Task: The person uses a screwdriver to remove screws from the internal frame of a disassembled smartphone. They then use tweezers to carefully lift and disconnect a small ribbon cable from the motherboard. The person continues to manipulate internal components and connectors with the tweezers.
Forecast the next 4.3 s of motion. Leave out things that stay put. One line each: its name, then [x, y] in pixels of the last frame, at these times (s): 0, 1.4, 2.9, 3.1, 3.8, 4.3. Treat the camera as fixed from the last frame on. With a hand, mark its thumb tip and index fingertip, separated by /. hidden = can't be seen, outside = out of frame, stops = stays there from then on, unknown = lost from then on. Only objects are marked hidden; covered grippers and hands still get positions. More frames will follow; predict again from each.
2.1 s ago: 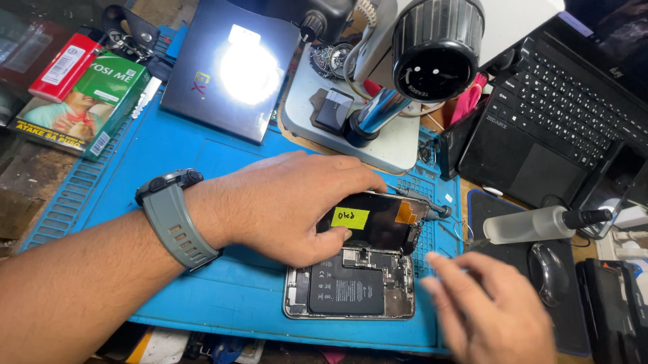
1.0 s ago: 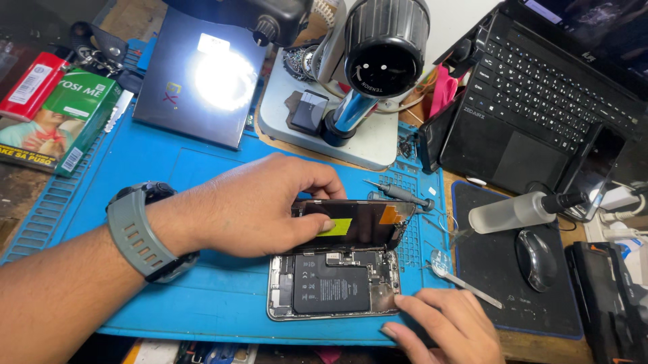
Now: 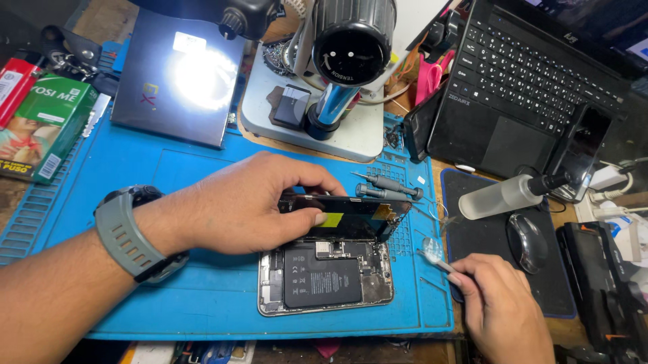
curved metal tweezers: [447, 268] [380, 264] stops
right hand: [455, 276]/[461, 267] [394, 274]/[396, 251] stops

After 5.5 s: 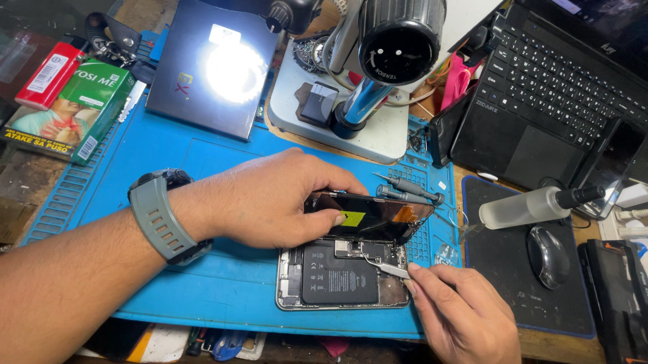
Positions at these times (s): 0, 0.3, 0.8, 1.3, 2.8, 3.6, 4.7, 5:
curved metal tweezers: [399, 272] [401, 263] [397, 260] [397, 257] [402, 253] [389, 268] [410, 290] [385, 273]
right hand: [412, 283]/[417, 264] [416, 278]/[417, 258] [409, 278]/[415, 257] [406, 267]/[408, 248] [413, 269]/[415, 248] [406, 278]/[405, 261] [394, 293]/[400, 266] [377, 273]/[374, 258]

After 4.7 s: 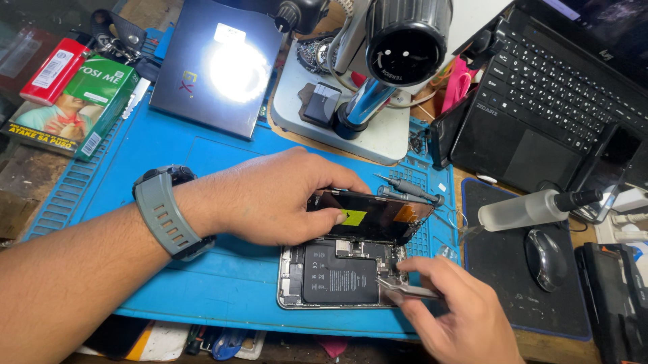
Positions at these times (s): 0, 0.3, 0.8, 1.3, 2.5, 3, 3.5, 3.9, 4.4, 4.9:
smartphone screen panel with yellow-green sticker: [369, 215] [368, 213] [368, 215] [392, 219] [401, 218] stops
curved metal tweezers: [413, 290] [389, 273] [392, 255] [400, 260] [397, 264] stops
left hand: [334, 222]/[367, 206] [334, 221]/[366, 205] [335, 222]/[369, 204] [351, 263]/[374, 190] [365, 269]/[376, 181] stops
right hand: [397, 293]/[403, 266] [380, 273]/[377, 258] [402, 269]/[399, 249] [415, 274]/[416, 251] [404, 273]/[411, 258] [405, 275]/[410, 259] [400, 280]/[410, 261] [403, 279]/[410, 259] stops

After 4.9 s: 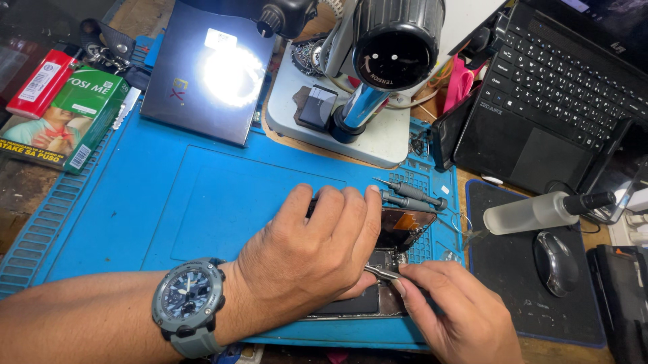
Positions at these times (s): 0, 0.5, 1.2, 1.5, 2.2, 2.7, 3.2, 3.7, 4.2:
curved metal tweezers: [393, 276] [392, 276] [394, 279] [395, 279] [394, 280] [397, 281] [395, 277] [399, 270] [404, 264]
right hand: [400, 285]/[408, 268] [397, 285]/[406, 268] [397, 291]/[408, 272] [396, 289]/[407, 272] [396, 289]/[406, 274] [401, 287]/[413, 274] [404, 287]/[413, 278] [407, 285]/[415, 266] [408, 278]/[413, 254]

